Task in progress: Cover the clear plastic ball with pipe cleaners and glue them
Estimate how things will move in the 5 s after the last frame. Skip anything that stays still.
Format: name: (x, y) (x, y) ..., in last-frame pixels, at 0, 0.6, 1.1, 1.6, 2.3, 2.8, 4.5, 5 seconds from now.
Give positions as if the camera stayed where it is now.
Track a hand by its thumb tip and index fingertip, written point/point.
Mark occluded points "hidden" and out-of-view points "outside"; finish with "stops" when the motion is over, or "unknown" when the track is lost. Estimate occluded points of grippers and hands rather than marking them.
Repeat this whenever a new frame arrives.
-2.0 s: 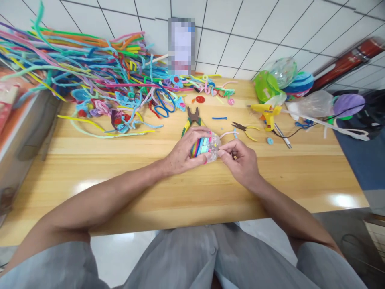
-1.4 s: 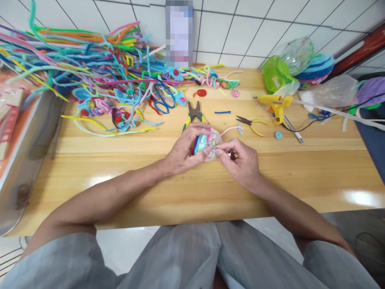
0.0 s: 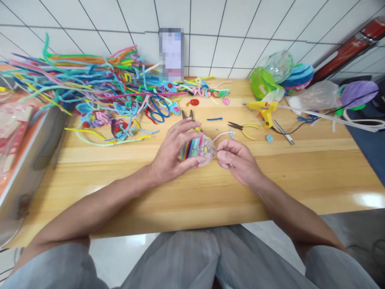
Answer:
small silver scissors: (226, 162) (228, 181) (234, 146) (229, 143) (232, 141) stops
left hand: (203, 162)/(204, 137) (200, 170)/(212, 174) (183, 149)/(178, 152) (192, 114)/(178, 129) (176, 96)/(177, 99) (175, 88)/(165, 105) unknown
right hand: (213, 154)/(217, 154) (214, 175)/(213, 172) (231, 146)/(233, 147) (231, 142)/(231, 145) (232, 139)/(231, 141) (232, 140)/(231, 141) (237, 136)/(239, 139) unknown

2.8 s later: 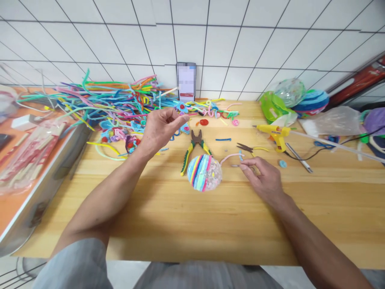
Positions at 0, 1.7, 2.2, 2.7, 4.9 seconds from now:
small silver scissors: (243, 165) (249, 165) (246, 164) (243, 163) (249, 172)
left hand: (188, 114)/(177, 128) outside/(110, 77) unknown
right hand: (242, 164)/(241, 166) (247, 159)/(249, 162) unknown

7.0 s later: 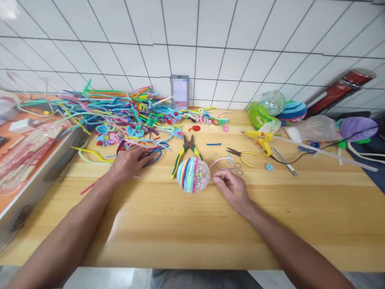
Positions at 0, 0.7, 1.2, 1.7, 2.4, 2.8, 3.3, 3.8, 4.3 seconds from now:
short red pipe cleaner piece: hidden hidden hidden (208, 128) (211, 127) (212, 128) (196, 104) hidden hidden
long pinkish-red pipe cleaner: (96, 184) (108, 171) stops
left hand: (153, 155)/(151, 154) (146, 146)/(146, 147) (211, 122)/(211, 124) (207, 120)/(207, 123) (208, 122)/(209, 125) (211, 125)/(212, 127) (192, 109)/(194, 110) (170, 129)/(171, 129) (173, 133)/(175, 130)

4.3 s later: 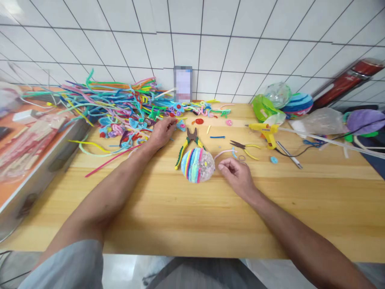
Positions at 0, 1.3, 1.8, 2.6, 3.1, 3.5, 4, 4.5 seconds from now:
short red pipe cleaner piece: hidden (226, 124) (208, 136) (215, 148) (212, 146) (213, 147) (214, 146) (212, 144)
left hand: (175, 126)/(176, 123) (179, 113)/(180, 113) (204, 137)/(202, 142) (221, 156)/(212, 159) (211, 149)/(211, 152) (209, 149)/(207, 155) (211, 150)/(209, 151) (212, 147)/(207, 152)
right hand: (218, 166)/(219, 170) (226, 124)/(228, 125) (206, 141)/(210, 132) (215, 154)/(218, 151) (213, 147)/(214, 147) (211, 151)/(214, 148) (214, 144)/(214, 146) (211, 144)/(213, 147)

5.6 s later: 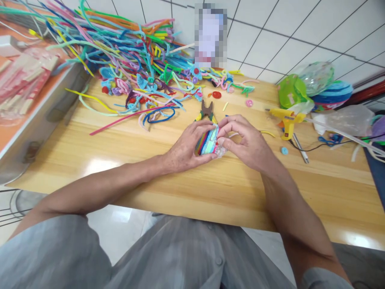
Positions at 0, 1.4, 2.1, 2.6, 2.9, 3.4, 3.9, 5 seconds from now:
yellow hot glue gun: (288, 120) hidden (269, 139) (266, 139) (265, 140) (267, 140) (266, 141) (273, 136)
short red pipe cleaner piece: (217, 144) (231, 119) stops

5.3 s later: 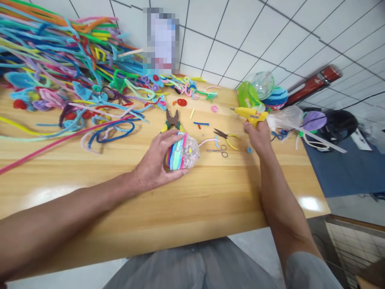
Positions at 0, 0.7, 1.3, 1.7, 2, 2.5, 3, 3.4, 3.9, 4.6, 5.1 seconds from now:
yellow hot glue gun: (251, 116) (242, 120) stops
short red pipe cleaner piece: (199, 127) (199, 127) (207, 131) (187, 157) (188, 160) (187, 162) (184, 159) (182, 158) (184, 159) stops
left hand: (186, 169)/(184, 136) (187, 169)/(185, 136) (189, 172)/(186, 137) (187, 168)/(190, 144) (186, 169)/(191, 146) (187, 170)/(191, 146) (187, 169)/(190, 146) (186, 168)/(188, 147) stops
right hand: (247, 123)/(247, 122) (214, 135)/(213, 135) (206, 133)/(205, 133) (186, 157)/(190, 156) (190, 158)/(190, 160) (190, 159)/(190, 162) (186, 158)/(187, 161) (185, 155)/(186, 157) (189, 157)/(186, 156) (192, 158)/(187, 154) (191, 160)/(187, 154)

